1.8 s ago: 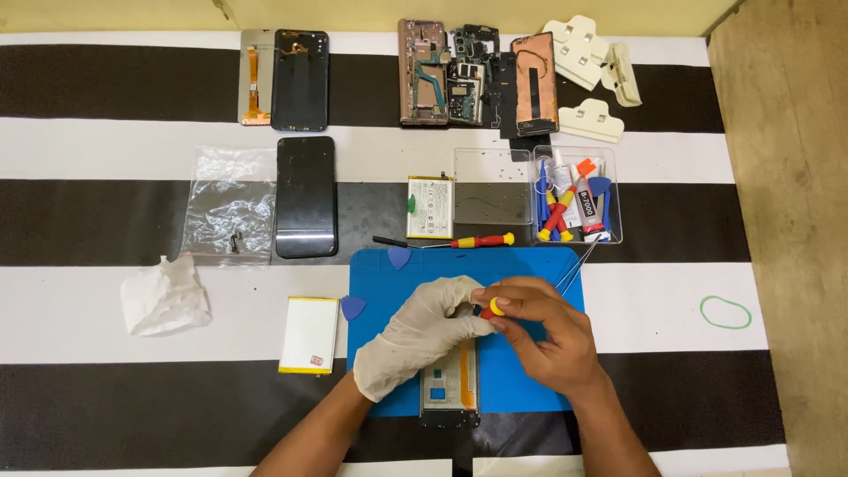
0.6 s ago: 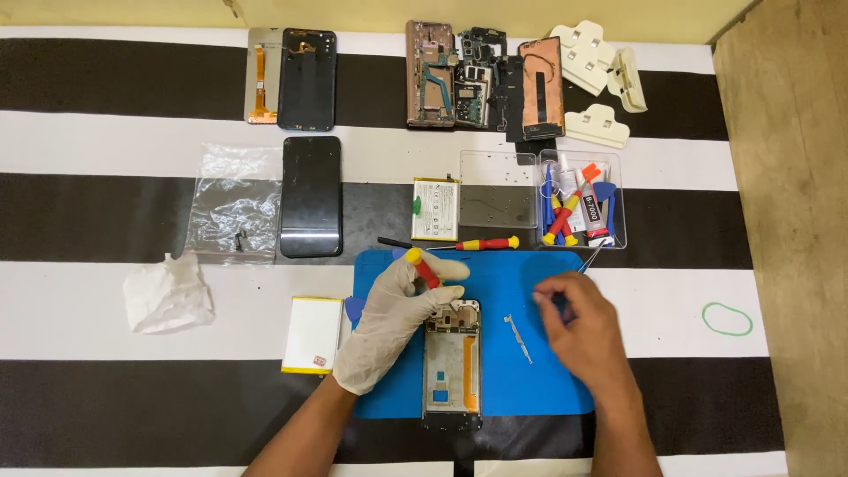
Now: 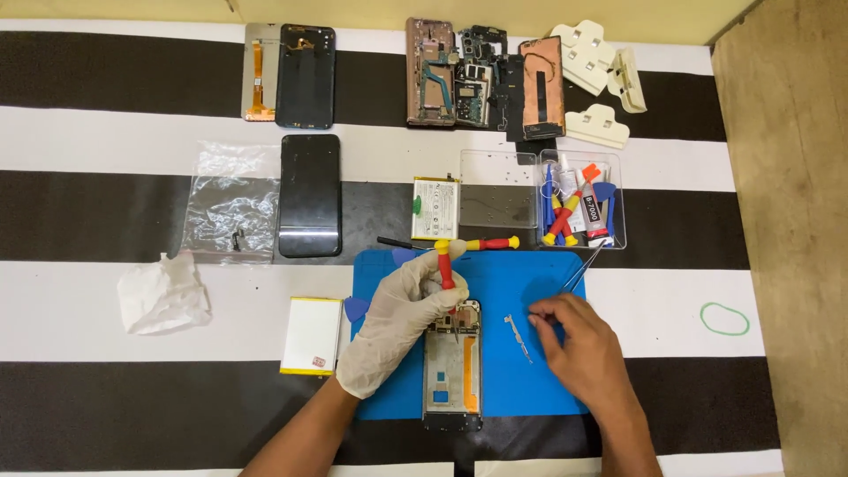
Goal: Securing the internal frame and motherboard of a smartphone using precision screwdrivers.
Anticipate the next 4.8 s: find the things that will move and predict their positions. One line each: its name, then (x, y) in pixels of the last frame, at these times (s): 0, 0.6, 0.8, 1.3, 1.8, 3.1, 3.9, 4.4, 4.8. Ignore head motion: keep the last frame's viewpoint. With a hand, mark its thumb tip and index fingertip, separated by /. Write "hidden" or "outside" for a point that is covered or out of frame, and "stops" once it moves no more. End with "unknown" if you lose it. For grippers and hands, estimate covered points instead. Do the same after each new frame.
red and yellow precision screwdriver: (445, 273) (442, 269) (450, 270) (445, 268) (451, 272) (523, 379) (583, 291) (574, 284) (593, 254)
left hand: (459, 287)/(460, 249) (458, 287)/(441, 222) (462, 289)/(449, 226) (458, 285)/(443, 224) (465, 295)/(446, 236) (516, 404)/(514, 380) (458, 295)/(472, 270) stops
right hand: (531, 323)/(530, 308) (486, 338)/(489, 333) (480, 337)/(484, 334) (476, 337)/(486, 332) (527, 300)/(529, 295) (521, 390)/(543, 345) (591, 294)/(627, 271) (581, 289)/(614, 268) (600, 259)/(640, 239)

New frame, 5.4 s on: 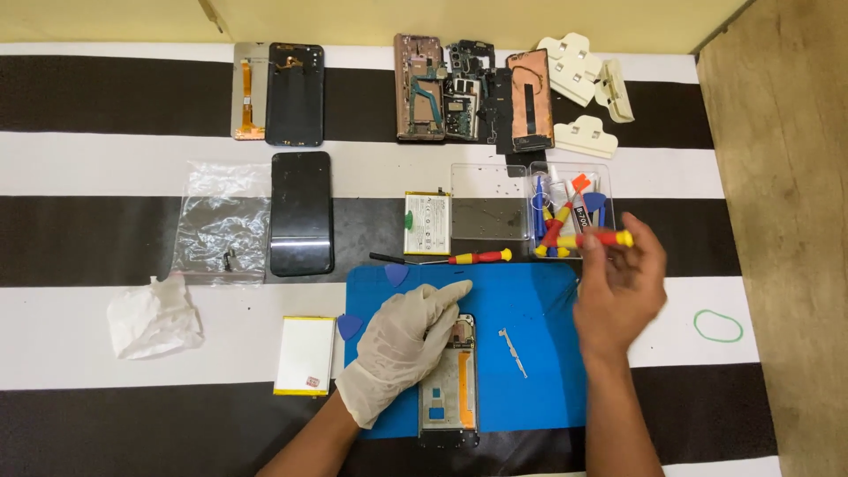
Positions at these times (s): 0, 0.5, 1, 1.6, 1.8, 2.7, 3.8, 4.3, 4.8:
red and yellow precision screwdriver: (586, 240) (576, 315) (569, 310) (569, 315) (553, 324) (527, 323) stops
right hand: (587, 241)/(626, 218) (587, 315)/(627, 290) (578, 310)/(616, 286) (579, 314)/(617, 288) (562, 321)/(595, 291) (535, 321)/(563, 290) stops

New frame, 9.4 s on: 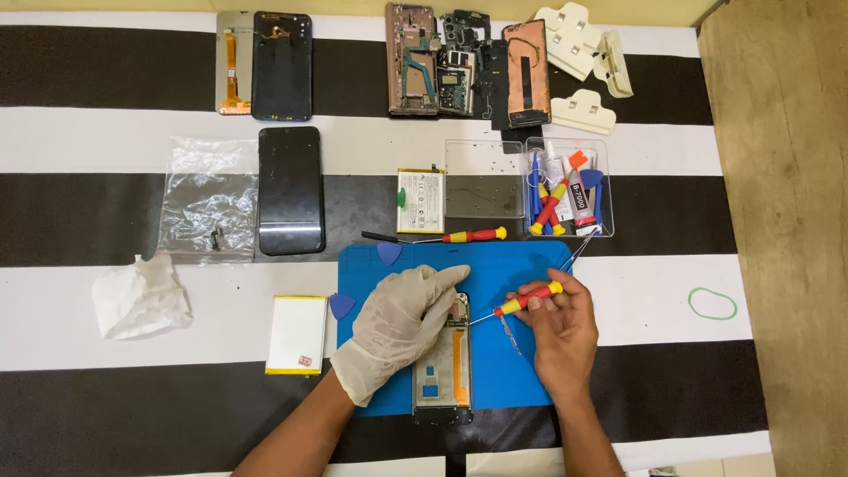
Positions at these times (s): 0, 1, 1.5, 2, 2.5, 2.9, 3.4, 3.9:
left hand: (449, 292)/(463, 268) (461, 304)/(473, 277) (460, 306)/(474, 277) (462, 308)/(477, 272) (452, 314)/(479, 272) (438, 253)/(466, 232) (488, 241)/(508, 225) (434, 247)/(461, 233)

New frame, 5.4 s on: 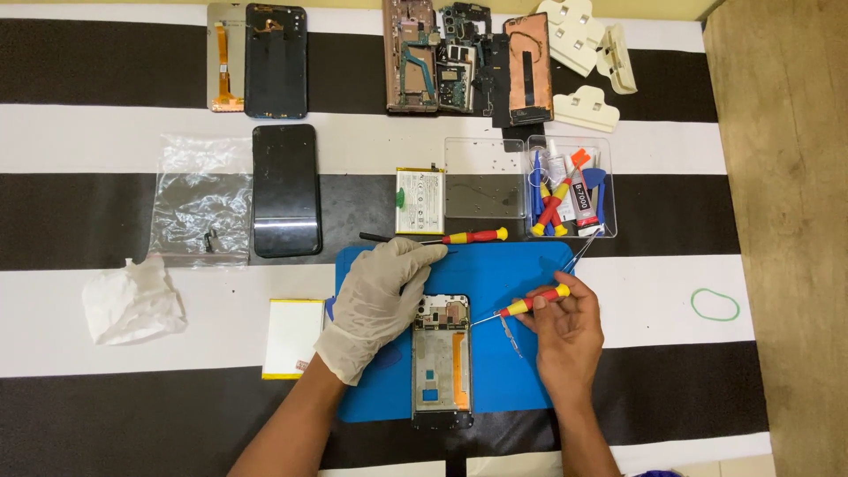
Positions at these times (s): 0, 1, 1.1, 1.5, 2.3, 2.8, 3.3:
red and yellow precision screwdriver: (526, 303) (536, 330) stops
right hand: (537, 302)/(555, 275) (552, 337)/(571, 317) (551, 336)/(569, 317) (546, 333)/(566, 315) (544, 333)/(563, 315) (546, 334)/(565, 319) (545, 337)/(562, 325)

